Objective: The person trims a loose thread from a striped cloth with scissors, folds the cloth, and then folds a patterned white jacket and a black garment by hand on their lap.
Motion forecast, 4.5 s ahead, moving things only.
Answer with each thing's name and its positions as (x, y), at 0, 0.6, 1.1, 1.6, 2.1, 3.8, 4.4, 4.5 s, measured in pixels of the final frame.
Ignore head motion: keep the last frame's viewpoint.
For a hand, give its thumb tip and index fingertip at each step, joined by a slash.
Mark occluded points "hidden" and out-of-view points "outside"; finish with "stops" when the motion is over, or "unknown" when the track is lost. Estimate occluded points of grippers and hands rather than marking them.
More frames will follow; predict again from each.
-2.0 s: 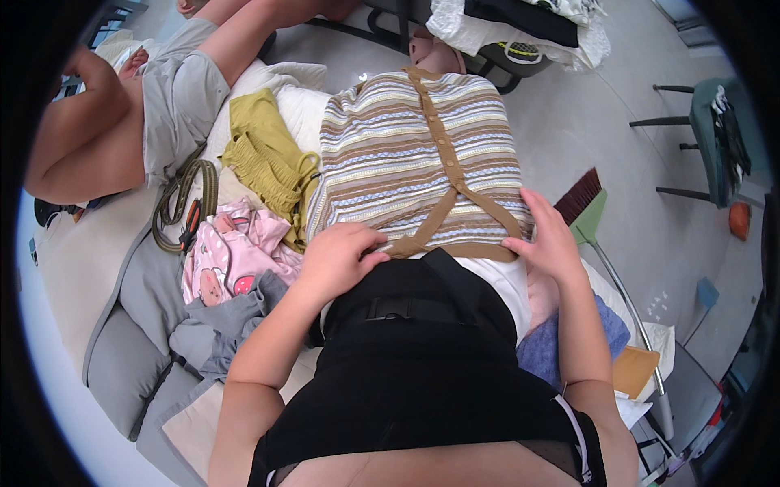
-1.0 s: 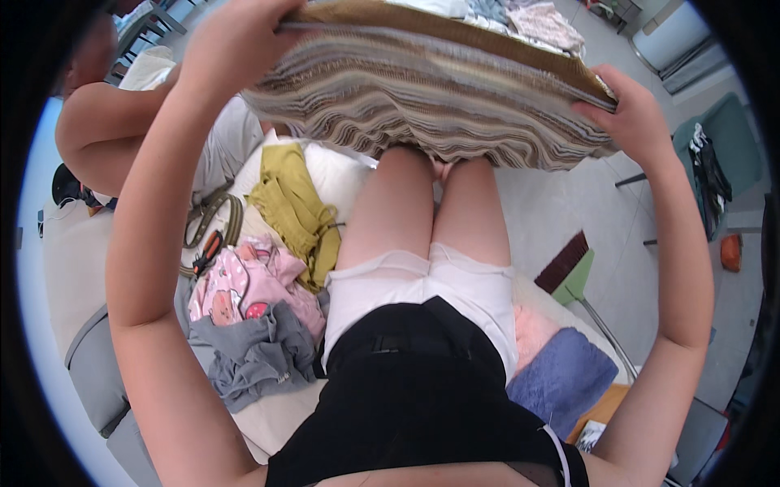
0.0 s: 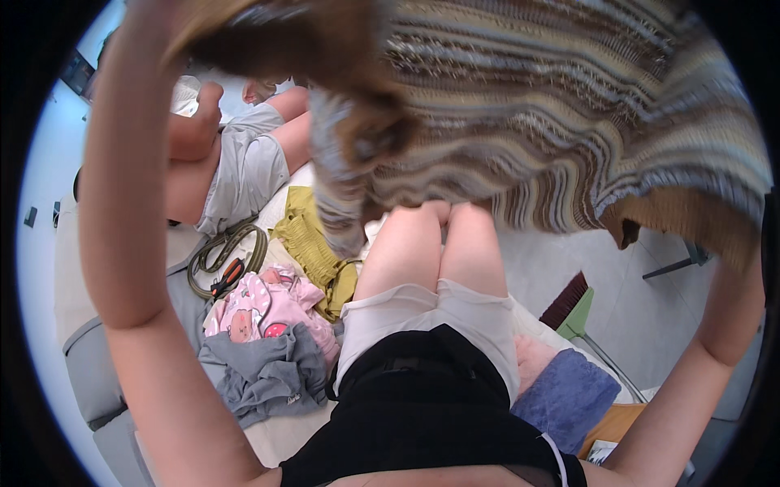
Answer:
brown striped cardigan: (500, 110) (461, 231) (458, 233) (454, 247) (462, 260) (483, 266) (545, 117) (541, 117)
left hand: outside (414, 184)/(421, 180) (379, 219)/(387, 208) (389, 250)/(387, 239) (439, 277)/(434, 254) (444, 245)/(450, 237) (511, 84)/(500, 81) (505, 82)/(489, 79)

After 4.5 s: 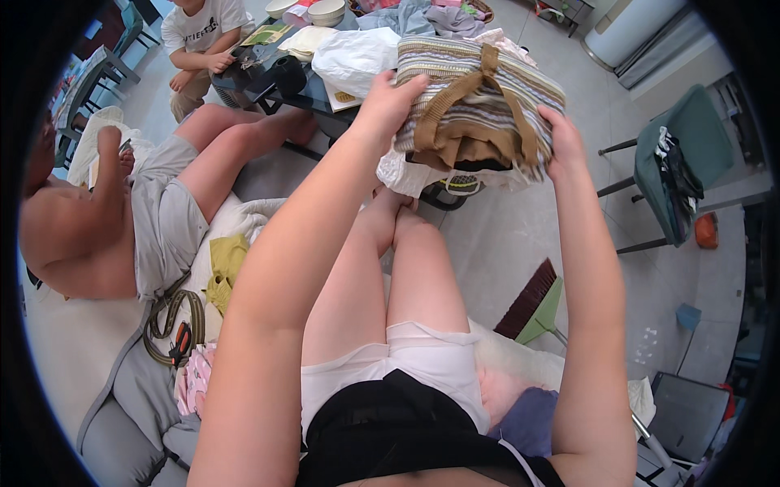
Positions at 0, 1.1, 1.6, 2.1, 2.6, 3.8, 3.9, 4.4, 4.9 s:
brown striped cardigan: (479, 107) (458, 114) stops
white cat-print jacket: hidden hidden hidden hidden hidden (212, 379) (217, 388) (183, 420) (138, 367)
pink strawberry-print garment: (195, 380) (195, 380) (195, 380) (195, 380) (218, 410) (222, 447) (228, 453) (229, 443) (229, 443)
gray garment: (210, 446) (210, 446) (210, 446) (234, 459) (288, 481) (288, 481) (288, 481) hidden hidden
left hand: (424, 80)/(403, 74) (383, 269)/(382, 259) (281, 400)/(276, 384) (282, 455)/(265, 440) (279, 399)/(254, 372) (265, 414)/(253, 384) (256, 424)/(238, 393) (141, 430)/(140, 434) (97, 385)/(83, 386)
right hand: (540, 106)/(534, 103) (414, 244)/(411, 226) (412, 251)/(406, 241) (411, 250)/(406, 242) (415, 253)/(410, 245) (420, 248)/(414, 246) stops

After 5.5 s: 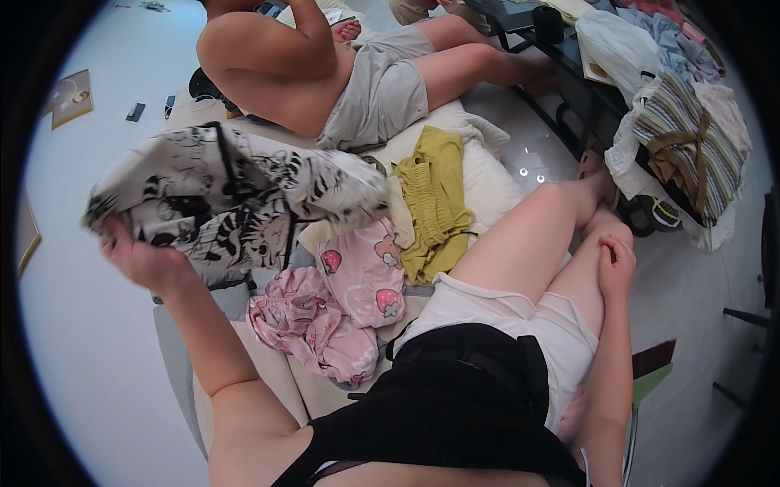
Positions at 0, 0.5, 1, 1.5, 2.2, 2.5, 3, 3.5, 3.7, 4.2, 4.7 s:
white cat-print jacket: (232, 197) (473, 241) (479, 248) (522, 247) (540, 269) (539, 269) (548, 275) (521, 272) (518, 289) (535, 284) (520, 281)
left hand: (110, 216)/(111, 206) (531, 344)/(546, 334) (468, 254)/(461, 209) (401, 207)/(399, 200) (545, 363)/(575, 368) (535, 382)/(553, 401) (541, 356)/(550, 353) (568, 281)/(584, 282) (553, 254)/(563, 256) (481, 279)/(492, 266) (498, 270)/(519, 223)
right hand: (605, 244)/(603, 237) (588, 257)/(590, 246) (502, 300)/(513, 262) (668, 287)/(666, 275) (666, 316)/(669, 308) (624, 295)/(648, 292) (644, 344)/(663, 291) (487, 385)/(473, 362) (481, 392)/(478, 362) (654, 317)/(665, 301) (555, 338)/(585, 289)

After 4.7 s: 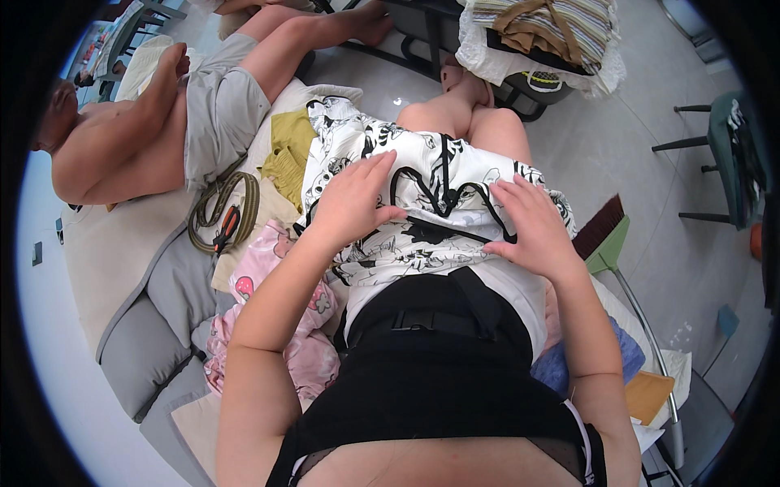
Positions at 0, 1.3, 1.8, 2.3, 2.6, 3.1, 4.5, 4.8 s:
white cat-print jacket: (427, 207) (433, 208) outside outside outside outside (433, 198) (432, 194)
left hand: (400, 208)/(398, 153) (371, 195)/(362, 172) unknown
right hand: (493, 245)/(497, 184) (550, 194)/(550, 174) unknown

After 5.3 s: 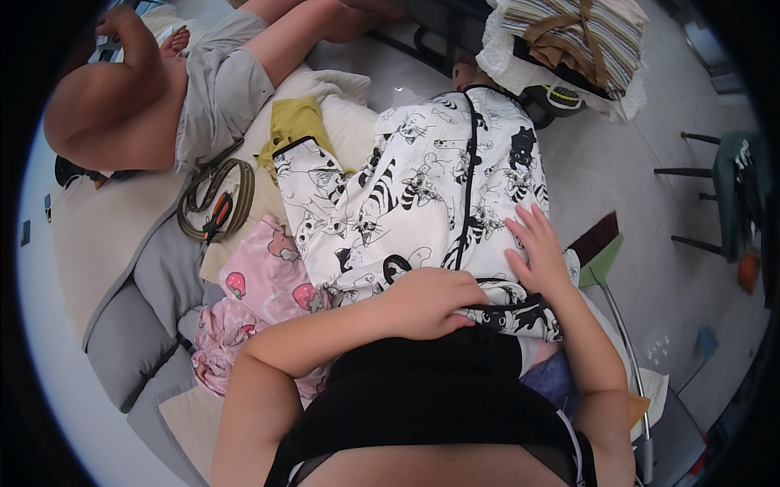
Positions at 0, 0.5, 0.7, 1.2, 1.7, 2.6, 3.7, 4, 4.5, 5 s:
white cat-print jacket: (433, 207) (430, 208) (431, 207) (448, 236) (452, 226) (478, 269) outside (471, 157) (440, 199) (444, 197)
left hand: (461, 322)/(478, 303) (438, 313)/(455, 278) (450, 304)/(470, 283) (454, 361)/(479, 353) (415, 207)/(388, 164) (494, 294)/(512, 268) unknown
right hand: (512, 249)/(510, 221) (531, 240)/(537, 209) (520, 261)/(522, 226) (495, 193)/(496, 163) (517, 221)/(520, 219) (511, 221)/(506, 211) unknown

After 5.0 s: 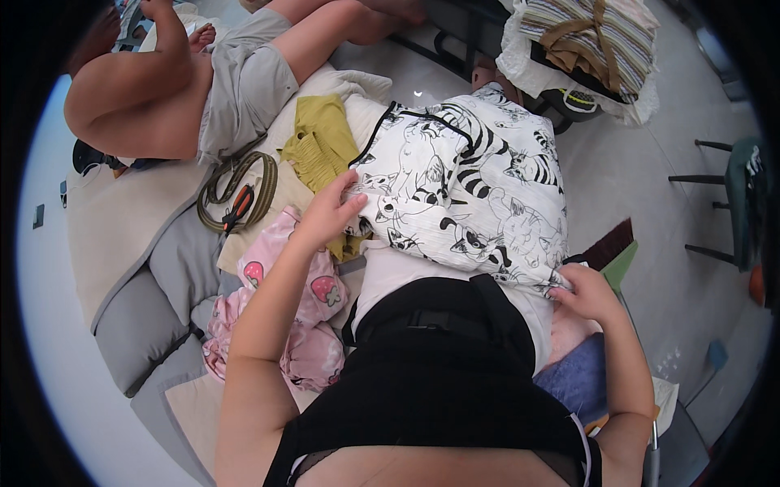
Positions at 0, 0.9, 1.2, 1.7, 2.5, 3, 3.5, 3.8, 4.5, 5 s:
white cat-print jacket: (463, 195) (449, 203) (458, 199) (456, 198) (451, 194) (454, 219) (459, 224) (461, 207) stops
left hand: (367, 196)/(356, 171) (315, 247)/(318, 239) (384, 206)/(386, 172) (442, 201)/(439, 160) (370, 267)/(400, 234) (339, 296)/(388, 279) (352, 298)/(370, 301) (416, 202)/(410, 200) outside (435, 100)/(428, 95)
right hand: (554, 293)/(561, 280) (563, 309)/(562, 291) (592, 278)/(595, 260) (508, 261)/(507, 225) (535, 289)/(527, 241) (563, 299)/(538, 287) (544, 317)/(529, 318) (545, 239)/(534, 220) (523, 190)/(515, 181) (525, 195)/(516, 187)

